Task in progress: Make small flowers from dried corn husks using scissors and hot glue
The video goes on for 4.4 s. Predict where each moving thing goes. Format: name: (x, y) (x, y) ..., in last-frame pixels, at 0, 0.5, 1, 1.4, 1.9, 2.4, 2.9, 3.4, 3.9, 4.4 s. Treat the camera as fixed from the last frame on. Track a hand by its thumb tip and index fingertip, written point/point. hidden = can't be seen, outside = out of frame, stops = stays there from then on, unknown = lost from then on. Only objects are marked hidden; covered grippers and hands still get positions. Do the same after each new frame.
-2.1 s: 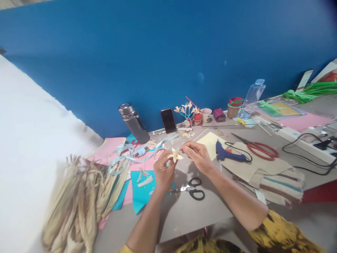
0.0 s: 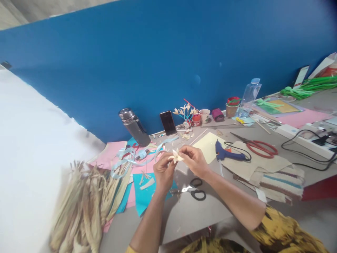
small corn husk flower: (176, 157) (175, 158) (172, 157) (173, 158) (173, 160) (176, 160) (176, 160) (175, 159) (168, 157) (166, 154)
left hand: (178, 158)/(178, 160) (177, 158)/(175, 163) (174, 158)/(172, 161) (173, 159)/(172, 160) (172, 161)/(174, 162) (172, 161)/(174, 164) (173, 162)/(174, 163) (175, 160)/(177, 160) (174, 159)/(172, 161) (173, 158)/(170, 158)
right hand: (178, 154)/(180, 158) (178, 156)/(180, 159) (173, 160)/(173, 158) (174, 158)/(177, 162) (176, 158)/(176, 163) (176, 159)/(175, 164) (176, 159)/(176, 165) (177, 157)/(176, 162) (177, 158)/(174, 161) (174, 161)/(173, 163)

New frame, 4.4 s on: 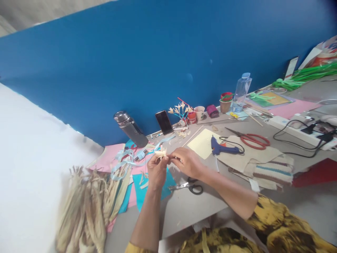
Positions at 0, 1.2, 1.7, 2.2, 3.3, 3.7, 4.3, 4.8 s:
small corn husk flower: (162, 153) (163, 148) (185, 138) (188, 138) stops
blue hot glue gun: (222, 148) (218, 147) (220, 145) (246, 125) (212, 152) (211, 153) stops
left hand: (168, 157)/(166, 156) (169, 156)/(165, 157) (192, 148)/(188, 148) (194, 145)/(190, 146) (195, 145)/(192, 148) stops
right hand: (170, 160)/(170, 162) (226, 150)/(222, 146) (227, 149)/(222, 143) (243, 136)/(240, 133) (215, 159)/(210, 155) (216, 160)/(211, 155) stops

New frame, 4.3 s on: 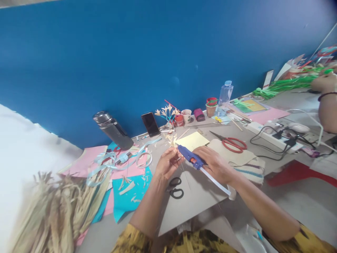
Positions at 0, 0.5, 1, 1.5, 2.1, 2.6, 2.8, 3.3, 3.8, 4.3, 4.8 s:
small corn husk flower: (173, 141) (171, 141) (169, 140) (176, 148) (179, 150) (180, 152) (178, 153) (170, 162) (167, 164) (163, 167) (162, 172)
blue hot glue gun: (191, 157) (189, 158) (198, 153) (204, 155) stops
left hand: (178, 150)/(176, 152) (178, 150)/(176, 152) (174, 149)/(172, 150) (180, 154)/(177, 153) (182, 155)/(179, 153) (183, 155)/(180, 155) (181, 158)/(179, 156) (168, 166)/(167, 166) (166, 169)/(165, 170) (160, 170)/(162, 170) (156, 175)/(161, 176)
right hand: (198, 163)/(191, 159) (198, 164)/(191, 159) (206, 158)/(202, 153) (186, 156)/(178, 150) (185, 155)/(181, 154) (183, 157)/(182, 154) (180, 159)/(179, 162) (167, 170)/(170, 172) (168, 170)/(169, 174) (165, 171)/(164, 175) (164, 173)/(161, 178)

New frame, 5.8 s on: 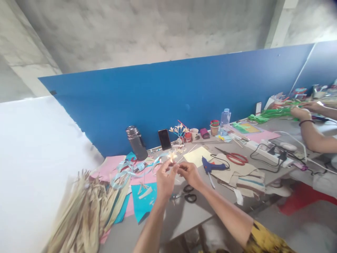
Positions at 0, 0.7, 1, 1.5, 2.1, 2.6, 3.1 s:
small corn husk flower: (172, 157) (174, 145) (172, 147) (171, 155) (170, 156) (169, 151) (169, 151)
left hand: (175, 165)/(175, 163) (169, 166)/(170, 166) (170, 167)/(173, 168) (172, 167)/(173, 168) stops
right hand: (176, 167)/(174, 169) (174, 158)/(172, 158) (173, 161)/(171, 162) (172, 165)/(171, 166) stops

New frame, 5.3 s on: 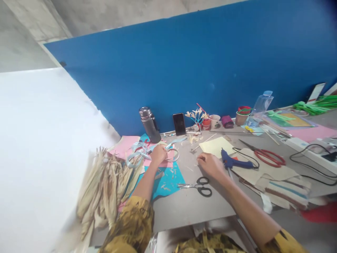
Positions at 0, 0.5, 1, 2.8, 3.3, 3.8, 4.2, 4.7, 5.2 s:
red-handled scissors: (264, 155) (264, 155) (264, 155) (263, 153) (272, 154) (252, 186) (194, 220) (181, 215) (181, 206)
light blue ribbon: (140, 154) (140, 153) (143, 154) (162, 174) (161, 176) (164, 180) (160, 178) (163, 184) (167, 182)
left hand: (163, 149)/(165, 152) (159, 146)/(159, 148) (161, 147)/(160, 147) (154, 174)/(153, 174) (154, 175)/(151, 179) (158, 175)/(155, 176) (156, 179)/(154, 167) (162, 185)/(171, 179) (169, 186)/(166, 197)
right hand: (200, 160)/(198, 161) (200, 161)/(198, 162) (199, 159)/(198, 159) (262, 157)/(269, 158) (274, 156)/(271, 157) (243, 191)/(236, 185) (191, 213)/(189, 230) (187, 204)/(180, 228) (192, 201)/(179, 220)

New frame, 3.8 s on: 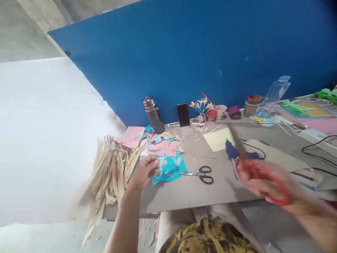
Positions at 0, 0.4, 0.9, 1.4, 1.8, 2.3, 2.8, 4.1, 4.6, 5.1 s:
red-handled scissors: (253, 171) (191, 199) (179, 194) (180, 187) (200, 165) (289, 141) (299, 152) (299, 152) (299, 152) hidden
light blue ribbon: (165, 165) (163, 162) (166, 168) (169, 167) (176, 176) (165, 168) (154, 160) (204, 154) (129, 143) (138, 114)
left hand: (160, 161)/(157, 162) (158, 164)/(157, 154) (164, 169)/(173, 165) (170, 171)/(168, 180) (176, 189)/(167, 195) unknown
right hand: (244, 179)/(238, 174) (190, 194)/(188, 210) (187, 186)/(179, 208) (192, 185)/(178, 200) (218, 163)/(204, 180) (278, 146)/(288, 153) (256, 136)/(251, 135) (198, 153)/(195, 156) (116, 132)/(117, 135) (118, 113)/(121, 112)

